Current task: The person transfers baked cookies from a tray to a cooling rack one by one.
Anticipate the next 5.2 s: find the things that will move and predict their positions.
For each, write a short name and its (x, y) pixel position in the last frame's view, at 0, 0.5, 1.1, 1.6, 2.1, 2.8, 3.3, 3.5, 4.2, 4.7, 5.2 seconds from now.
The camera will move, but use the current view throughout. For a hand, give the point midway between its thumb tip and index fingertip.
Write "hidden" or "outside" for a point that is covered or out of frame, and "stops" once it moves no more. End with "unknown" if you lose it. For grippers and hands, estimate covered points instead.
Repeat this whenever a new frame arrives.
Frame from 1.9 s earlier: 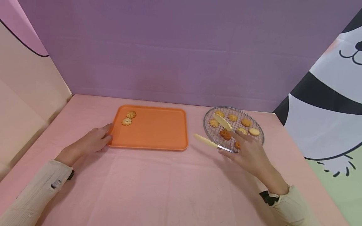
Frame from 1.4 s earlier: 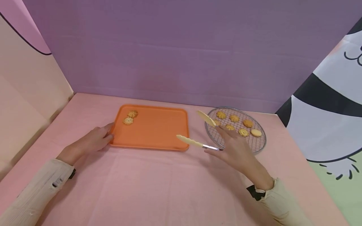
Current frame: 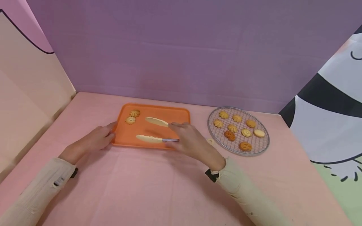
metal tongs with cream tips: (171, 133) (161, 132) (152, 126) (151, 124) (152, 124) (156, 123) (165, 130) (169, 132) (184, 136) (204, 140) (227, 142)
pale round cookie with dark specks: (131, 120) (131, 120) (131, 120) (131, 120) (130, 118) (131, 118) (139, 123) (143, 124) (155, 127) (175, 128) (197, 127)
right hand: (174, 133) (164, 134) (157, 130) (155, 127) (155, 127) (157, 126) (166, 130) (171, 132) (184, 135) (204, 139) (224, 138)

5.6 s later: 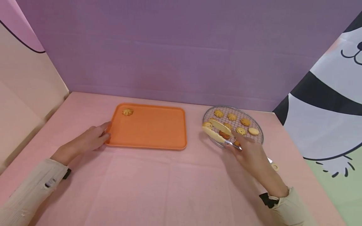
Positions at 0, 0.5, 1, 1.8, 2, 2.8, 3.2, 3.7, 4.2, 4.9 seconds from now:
metal tongs with cream tips: (235, 141) (239, 143) (238, 144) (233, 142) (226, 141) (191, 142) (177, 138) (162, 132) (150, 125) (145, 117)
right hand: (233, 138) (237, 140) (236, 141) (231, 140) (224, 139) (194, 140) (180, 139) (167, 135) (155, 132) (151, 121)

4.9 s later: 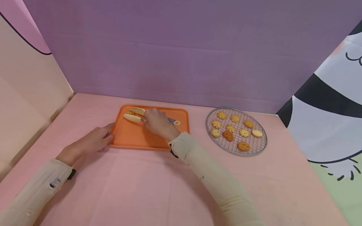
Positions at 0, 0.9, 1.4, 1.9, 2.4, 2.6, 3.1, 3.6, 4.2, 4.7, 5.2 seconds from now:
metal tongs with cream tips: (149, 119) (151, 119) (161, 119) (170, 122) (178, 126) (183, 128) (196, 133) (215, 141) (243, 150) (260, 156) (277, 161)
golden swirl cookie: (131, 113) (132, 112) (140, 111) (148, 113) (154, 116) (158, 117) (170, 121) (188, 126) (215, 131) (232, 134) (250, 139)
right hand: (154, 122) (158, 122) (166, 121) (173, 123) (180, 124) (185, 126) (197, 132) (215, 140) (242, 147) (258, 152) (274, 157)

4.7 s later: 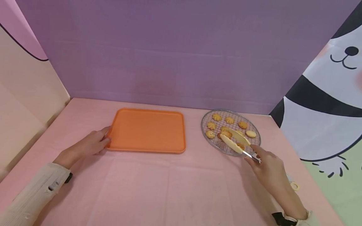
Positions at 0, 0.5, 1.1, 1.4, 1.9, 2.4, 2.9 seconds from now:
metal tongs with cream tips: (253, 154) (269, 159) (276, 161) (276, 161) (257, 160) (227, 169) (217, 173)
golden swirl cookie: (225, 134) (243, 139) (250, 141) stops
right hand: (251, 151) (267, 156) (273, 157) (274, 157) (257, 155) (228, 163) (218, 169)

